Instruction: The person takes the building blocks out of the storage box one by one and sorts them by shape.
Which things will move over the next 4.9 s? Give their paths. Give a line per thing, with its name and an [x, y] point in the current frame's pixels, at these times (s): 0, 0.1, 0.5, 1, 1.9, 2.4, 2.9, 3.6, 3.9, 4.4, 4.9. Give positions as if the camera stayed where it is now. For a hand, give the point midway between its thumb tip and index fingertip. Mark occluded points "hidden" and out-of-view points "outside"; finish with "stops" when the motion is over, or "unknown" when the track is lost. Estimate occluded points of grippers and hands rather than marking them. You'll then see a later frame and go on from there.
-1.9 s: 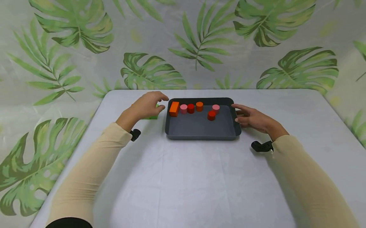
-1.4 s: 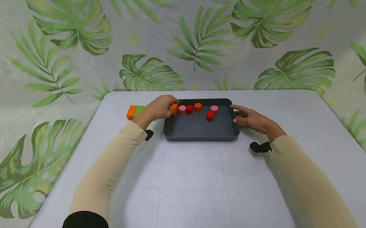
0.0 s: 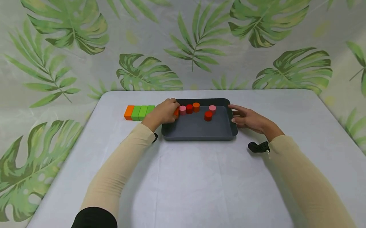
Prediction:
orange rectangular block: [176, 113] [176, 113] [176, 113] [176, 113] [166, 106] [135, 111] [117, 114] [120, 113] [120, 113] stops
left hand: [180, 112] [180, 112] [180, 112] [180, 111] [168, 104] [138, 111] [121, 114] [124, 112] [125, 112] stops

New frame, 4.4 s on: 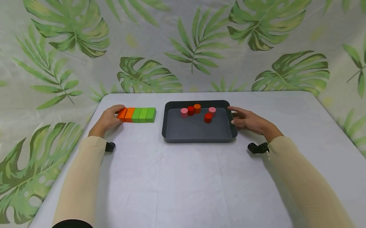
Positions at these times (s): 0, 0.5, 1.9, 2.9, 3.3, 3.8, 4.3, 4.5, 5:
left hand: [127, 114] [128, 114] [133, 102] [189, 101] [191, 108] [188, 110] stops

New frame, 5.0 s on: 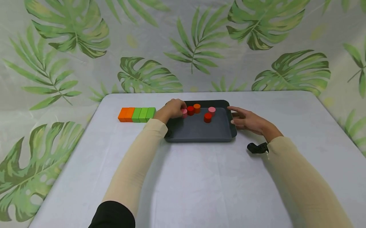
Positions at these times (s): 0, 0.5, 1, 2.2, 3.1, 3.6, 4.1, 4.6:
pink cylinder block: [184, 113] [185, 113] [185, 108] [147, 117] [147, 128] [147, 130] stops
left hand: [188, 112] [189, 111] [188, 108] [152, 117] [152, 126] [152, 129] [152, 133] [151, 130]

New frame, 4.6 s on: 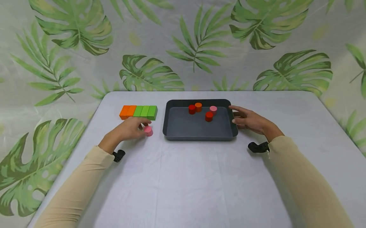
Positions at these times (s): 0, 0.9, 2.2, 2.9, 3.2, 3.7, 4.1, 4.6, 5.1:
red cylinder block: [209, 117] [209, 117] [209, 117] [211, 117] [211, 117] [212, 114] [210, 109] [181, 115] [144, 122]
left hand: [152, 128] [188, 105] [212, 108] [214, 115] [213, 115] [215, 112] [213, 107] [184, 114] [148, 122]

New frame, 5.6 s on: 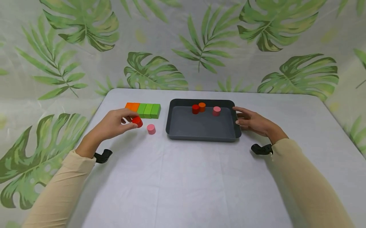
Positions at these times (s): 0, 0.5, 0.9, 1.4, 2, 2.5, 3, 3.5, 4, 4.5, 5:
red cylinder block: [137, 122] [138, 125] [142, 127] stops
left hand: [141, 122] [141, 124] [145, 126] [147, 127] [145, 125] [159, 103] [182, 93] [199, 98] [199, 108] stops

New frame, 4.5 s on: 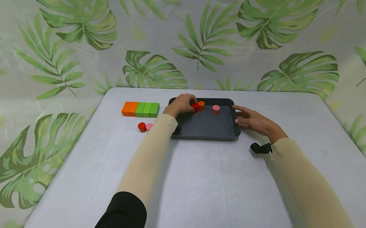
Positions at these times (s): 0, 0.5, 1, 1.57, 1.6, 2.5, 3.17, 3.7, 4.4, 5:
red cylinder block: [195, 108] [196, 108] [196, 101] [173, 97] [170, 98] [134, 116] [133, 125] [134, 127] stops
left hand: [198, 107] [199, 108] [198, 101] [176, 97] [174, 97] [139, 116] [137, 123] [138, 126] [134, 117] [155, 100]

